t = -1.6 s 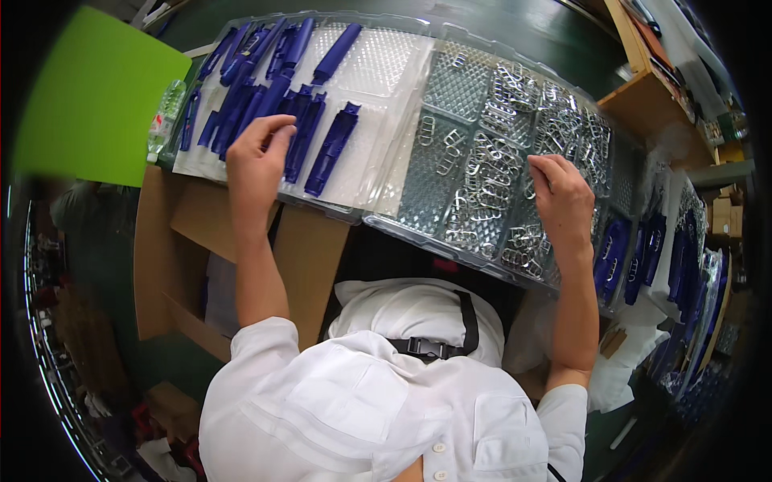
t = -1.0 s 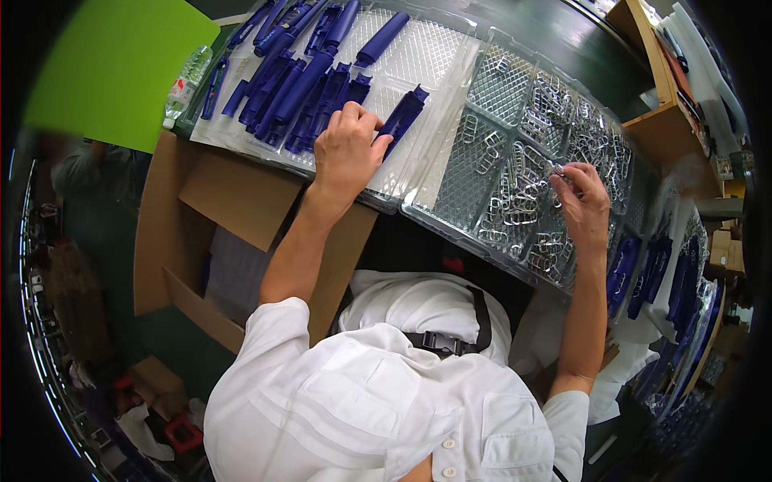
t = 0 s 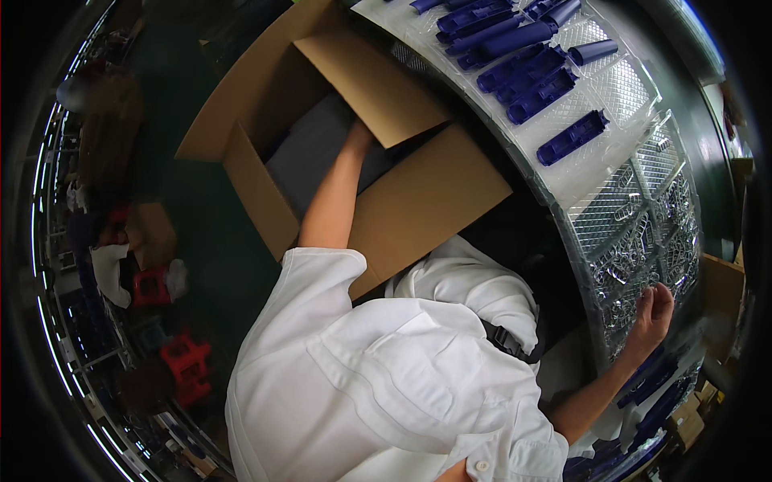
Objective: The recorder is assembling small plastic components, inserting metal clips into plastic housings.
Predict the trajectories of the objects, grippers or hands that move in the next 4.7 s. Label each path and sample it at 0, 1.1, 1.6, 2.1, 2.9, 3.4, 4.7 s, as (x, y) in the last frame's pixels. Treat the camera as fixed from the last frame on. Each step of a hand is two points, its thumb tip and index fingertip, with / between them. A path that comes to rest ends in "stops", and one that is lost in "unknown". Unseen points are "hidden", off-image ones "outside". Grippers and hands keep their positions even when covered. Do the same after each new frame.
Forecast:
blue plastic housing: hidden (532, 240) (603, 335) (601, 324) (606, 323) (609, 357) (621, 438)
silver metal clip: hidden (631, 344) (607, 337) (603, 327) (607, 350) (609, 364) (617, 443)
left hand: (390, 93)/(388, 81) (520, 222)/(544, 230) (573, 334)/(597, 328) (570, 326)/(595, 319) (595, 319)/(591, 316) (579, 348)/(619, 334) (582, 410)/(621, 411)
right hand: (652, 292)/(659, 283) (642, 348)/(651, 339) (615, 341)/(625, 343) (619, 329)/(636, 331) (612, 323)/(626, 319) (612, 361)/(634, 355) (622, 431)/(630, 421)

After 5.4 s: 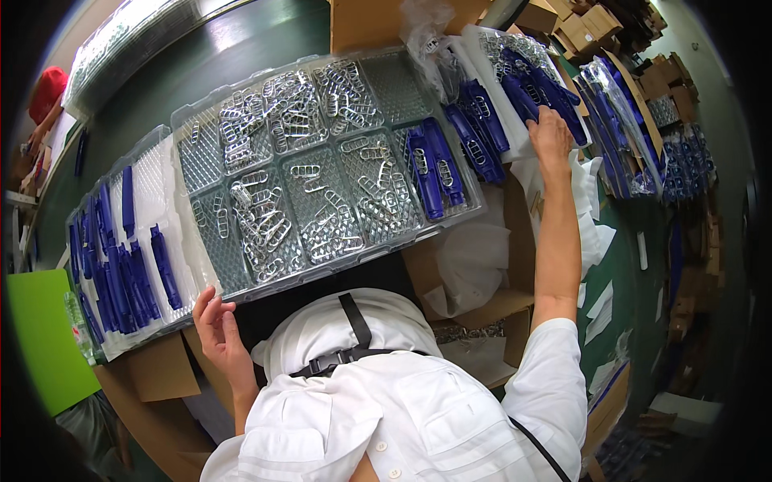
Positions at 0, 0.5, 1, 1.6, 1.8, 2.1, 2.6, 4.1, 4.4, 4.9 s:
bunch of blue plastic housings: (478, 127) (478, 127) (469, 116) (464, 112) (466, 113) (482, 102) (384, 72) (238, 1) (234, 10) (234, 10)
left hand: (229, 311)/(221, 295) (227, 306)/(220, 292) (234, 314)/(227, 302) (237, 318)/(230, 306) (239, 320)/(232, 307) (237, 321)/(230, 309) (260, 343)/(257, 336) (289, 348)/(291, 337) (274, 339)/(278, 328) (240, 352)/(243, 336)
right hand: (533, 119)/(541, 113) (529, 122)/(536, 108) (478, 138)/(496, 128) (468, 137)/(494, 122) (468, 135)/(492, 120) (490, 119)/(502, 110) (431, 72)/(403, 78) outside (262, 4)/outside (257, 23)/(257, 15)

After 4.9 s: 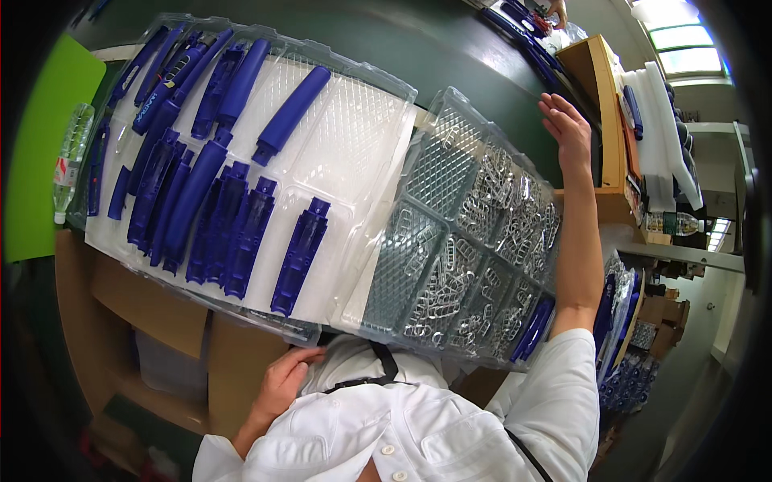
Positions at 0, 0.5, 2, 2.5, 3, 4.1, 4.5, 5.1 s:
blue plastic housing: hidden hidden hidden hidden hidden (446, 363) (452, 361) (465, 371)
silver metal clip: hidden hidden (517, 340) (489, 367) (494, 356) (472, 397) (494, 405) (464, 386)
left hand: (305, 365)/(317, 351) (174, 327)/(173, 311) (129, 332)/(124, 326) (196, 288)/(186, 273) (163, 315)/(156, 307) (442, 382)/(453, 359) stops
right hand: (554, 111)/(554, 96) (520, 263)/(525, 251) (517, 345)/(520, 331) (492, 371)/(498, 363) (503, 359)/(507, 349) (473, 399)/(481, 383) (506, 398)/(511, 394) (480, 381)/(490, 381)

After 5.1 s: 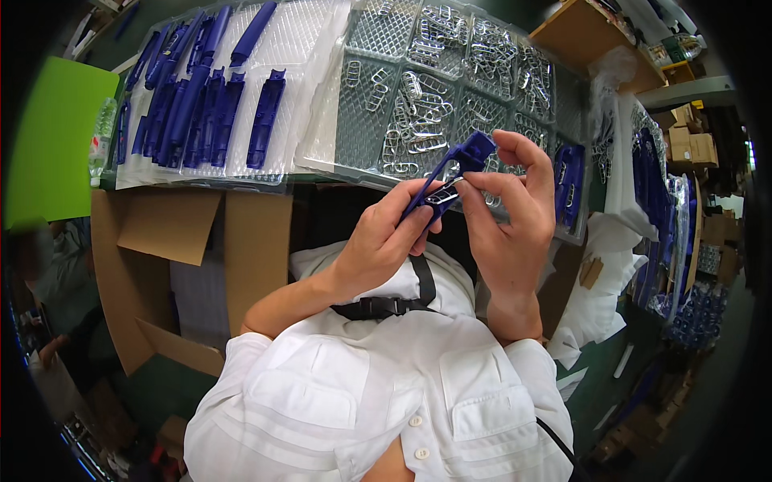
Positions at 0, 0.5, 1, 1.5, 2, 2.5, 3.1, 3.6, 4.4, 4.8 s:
blue plastic housing: (446, 181) (446, 185) (449, 190) (429, 174) (385, 193) (379, 190) (284, 67) outside stops
silver metal clip: (444, 193) (436, 193) (437, 201) (430, 181) (421, 178) (412, 162) hidden hidden hidden hidden
left hand: (427, 209)/(440, 187) (424, 213)/(436, 198) (435, 216)/(436, 207) (429, 185)/(428, 203) (392, 166)/(431, 184) (400, 157)/(436, 169) (283, 27)/(320, 31) outside (183, 349)/(181, 352) (176, 322)/(170, 320)
right hand: (468, 186)/(477, 178) (462, 178)/(472, 177) (451, 192)/(463, 165) (440, 172)/(446, 159) (579, 209)/(595, 193) (533, 210)/(546, 193) (544, 208)/(550, 193) (554, 209)/(564, 198) (456, 141)/(452, 124) (473, 115)/(471, 105)

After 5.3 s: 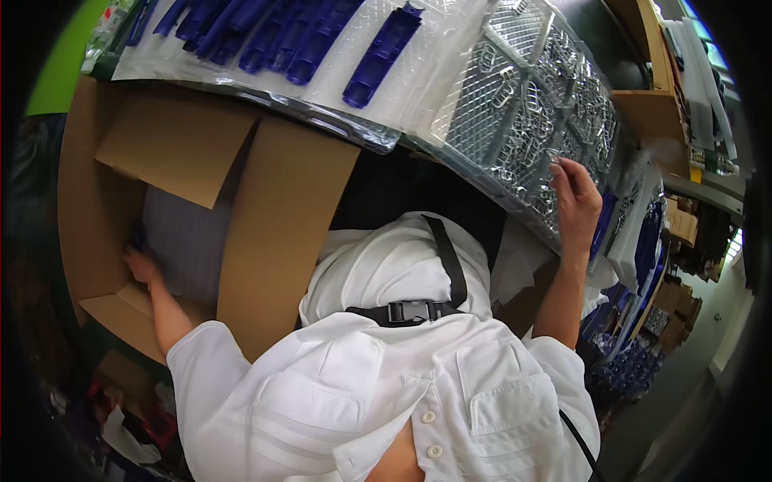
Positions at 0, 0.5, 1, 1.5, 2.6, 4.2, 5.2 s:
blue plastic housing: (137, 237) (190, 221) (179, 218) (198, 246) (560, 221) (549, 211) (541, 196)
silver metal clip: (554, 158) (558, 164) (532, 168) hidden (608, 243) hidden hidden
left hand: (137, 243)/(126, 244) (192, 225)/(186, 213) (170, 203)/(172, 208) (175, 239)/(198, 189) (567, 219)/(563, 199) (538, 224)/(533, 225) (535, 203)/(528, 211)
right hand: (557, 169)/(559, 160) (565, 174)/(569, 160) (548, 176)/(553, 173) (552, 179)/(555, 150) (613, 243)/(624, 228) (564, 218)/(581, 213) (548, 198)/(559, 193)

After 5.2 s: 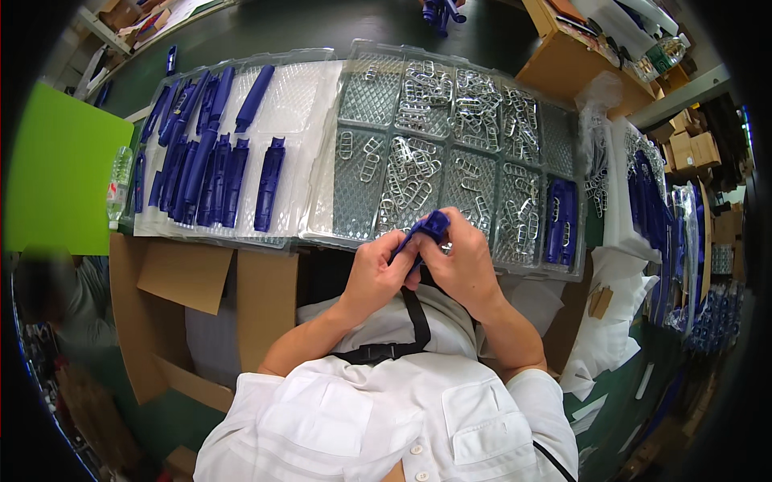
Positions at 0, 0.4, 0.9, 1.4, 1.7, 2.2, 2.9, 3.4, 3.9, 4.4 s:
bunch of blue plastic housings: (440, 13) (440, 13) (440, 13) (440, 13) (440, 13) (440, 13) (388, 40) (411, 39) (437, 46) (617, 151)
blue plastic housing: (419, 236) (432, 253) (433, 252) (441, 243) (356, 177) (253, 15) (241, 40) stops
silver metal clip: hidden (445, 247) (446, 246) (444, 242) (343, 175) hidden hidden hidden hidden hidden
left hand: (415, 245)/(417, 254) (414, 277)/(414, 234) (417, 282)/(409, 241) (418, 279)/(419, 237) (317, 228)/(317, 186) (244, 24)/(239, 23) (386, 12)/(410, 24) (412, 32)/(407, 19) (431, 52)/(411, 23) (549, 131)/(543, 80)
right hand: (420, 236)/(431, 225) (459, 242)/(458, 207) (455, 237)/(453, 206) (457, 229)/(450, 200) (471, 232)/(465, 214) (489, 239)/(483, 225) (437, 17)/(423, 35) (460, 15)/(440, 26) (446, 38)/(433, 45) (565, 118)/(547, 112)

